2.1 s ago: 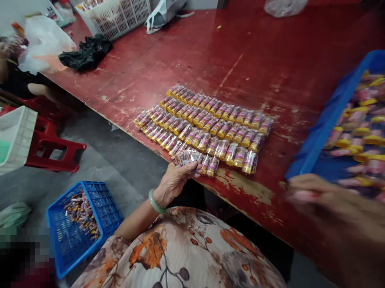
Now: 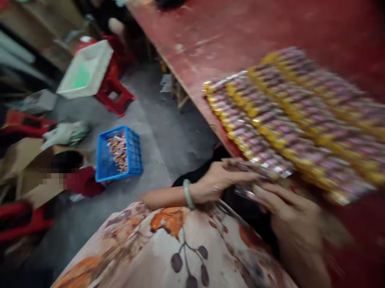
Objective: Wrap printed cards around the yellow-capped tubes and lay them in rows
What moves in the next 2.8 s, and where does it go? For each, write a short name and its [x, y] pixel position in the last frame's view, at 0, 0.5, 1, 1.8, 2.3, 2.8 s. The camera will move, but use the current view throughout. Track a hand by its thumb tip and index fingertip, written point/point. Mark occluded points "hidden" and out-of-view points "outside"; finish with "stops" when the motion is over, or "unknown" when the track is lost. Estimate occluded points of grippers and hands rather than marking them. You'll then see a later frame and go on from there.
stack of printed cards: [242, 166] [249, 162] [256, 166] [273, 178] [275, 182] [273, 182]
yellow-capped pink tube: hidden [299, 213] [290, 204] [303, 198] [308, 203] [303, 202]
left hand: [265, 180]/[263, 174] [268, 163]/[264, 159] [280, 168]/[275, 164] [306, 198]/[297, 187] [315, 206]/[299, 192] [314, 206]/[303, 193]
right hand: [257, 196]/[252, 193] [285, 212]/[295, 204] [269, 202]/[293, 202] [304, 216]/[319, 212] [310, 222]/[321, 220] [300, 218]/[306, 216]

